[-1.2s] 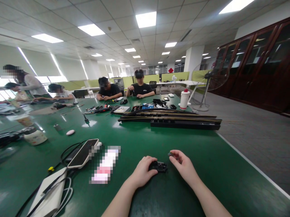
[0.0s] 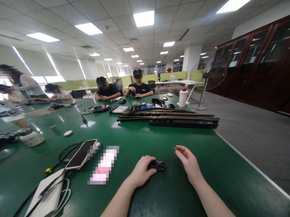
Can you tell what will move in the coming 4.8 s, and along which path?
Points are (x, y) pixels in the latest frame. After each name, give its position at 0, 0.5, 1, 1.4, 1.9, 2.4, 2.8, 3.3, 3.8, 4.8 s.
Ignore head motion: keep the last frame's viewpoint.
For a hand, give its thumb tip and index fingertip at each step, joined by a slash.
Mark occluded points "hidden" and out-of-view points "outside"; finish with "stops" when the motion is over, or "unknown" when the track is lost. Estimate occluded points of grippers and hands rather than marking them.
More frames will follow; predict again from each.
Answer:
small gray scroll wheel: (175, 148) (172, 150) (164, 156) (159, 162) hidden hidden hidden hidden hidden hidden
smartphone with lit pink-white screen: (105, 165) (105, 165) (105, 165) (105, 165) (105, 165) (105, 165) (105, 165) (105, 165) (103, 164) (90, 168)
left hand: (155, 171)/(157, 161) (155, 171)/(157, 160) (155, 171)/(157, 161) (155, 171)/(157, 161) (154, 171)/(157, 161) (154, 171)/(157, 161) (154, 171)/(157, 161) (155, 171)/(157, 160) (123, 167)/(117, 154) (85, 180)/(75, 170)
right hand: (175, 150)/(176, 148) (173, 151)/(173, 148) (164, 159)/(163, 154) (161, 166)/(158, 161) (161, 170)/(157, 166) (161, 171)/(158, 166) (161, 171)/(158, 166) (161, 172)/(158, 166) (162, 172)/(158, 163) (162, 172)/(159, 161)

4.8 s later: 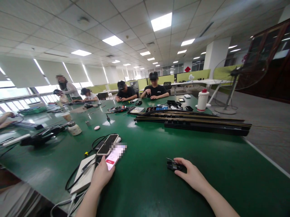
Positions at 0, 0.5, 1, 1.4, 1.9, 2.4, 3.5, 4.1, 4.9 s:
black computer mouse body: (176, 166) (176, 166) (187, 168) (180, 156) (179, 157) stops
small gray scroll wheel: hidden hidden hidden hidden hidden hidden (191, 147) (195, 145) (183, 150)
left hand: (111, 165)/(104, 156) (171, 174)/(167, 156) (185, 174)/(183, 162) (175, 158)/(174, 151) (175, 159)/(177, 152) stops
right hand: (177, 172)/(174, 160) (182, 173)/(176, 161) (188, 172)/(184, 166) (183, 161)/(179, 155) (181, 161)/(178, 156) (182, 158)/(180, 154) (192, 148)/(192, 145) (196, 147)/(196, 143) (184, 153)/(182, 149)

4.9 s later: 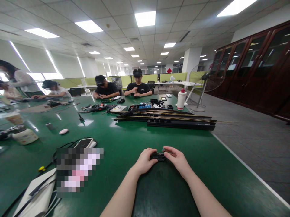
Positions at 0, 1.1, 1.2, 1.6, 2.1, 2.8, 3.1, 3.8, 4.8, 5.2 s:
small gray scroll wheel: (163, 150) hidden hidden hidden hidden hidden hidden (163, 151) (173, 145) (175, 145)
right hand: (164, 153)/(163, 148) (162, 163)/(158, 154) (163, 163)/(159, 152) (162, 161)/(159, 153) (162, 162)/(159, 154) (159, 164)/(157, 159) (159, 163)/(157, 159) (164, 154)/(163, 150) (173, 147)/(174, 143) (177, 146)/(176, 143)

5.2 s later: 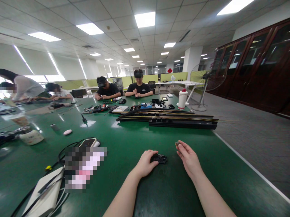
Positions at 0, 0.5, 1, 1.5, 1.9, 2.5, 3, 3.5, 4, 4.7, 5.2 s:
small gray scroll wheel: (177, 143) (174, 145) hidden hidden hidden hidden hidden hidden hidden (166, 150) (172, 146)
right hand: (179, 145)/(179, 142) (176, 145)/(175, 143) (162, 159)/(160, 155) (162, 163)/(159, 159) (162, 163)/(159, 157) (163, 164)/(159, 157) (163, 164)/(159, 158) (162, 163)/(159, 159) (162, 162)/(160, 158) (166, 153)/(167, 148) (172, 147)/(173, 143)

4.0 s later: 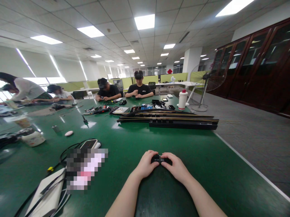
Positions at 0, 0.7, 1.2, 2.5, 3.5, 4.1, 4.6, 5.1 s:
small gray scroll wheel: hidden (167, 151) (173, 147) (167, 150) hidden hidden hidden hidden
right hand: (163, 163)/(161, 158) (167, 154)/(167, 149) (173, 148)/(173, 144) (168, 151)/(168, 147) (162, 164)/(159, 160) stops

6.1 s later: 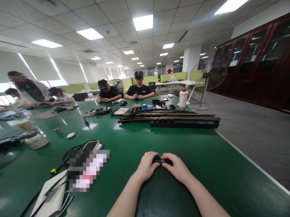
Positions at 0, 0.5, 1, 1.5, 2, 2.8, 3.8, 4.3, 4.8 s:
small gray scroll wheel: hidden (166, 154) (172, 148) (175, 145) (178, 145) (165, 153) hidden hidden hidden
right hand: (164, 164)/(161, 159) (166, 156)/(165, 152) (172, 150)/(172, 145) (176, 147)/(177, 144) (179, 146)/(179, 143) (166, 156)/(165, 150) (165, 166)/(160, 157) (166, 165)/(161, 156) (164, 166)/(160, 158)

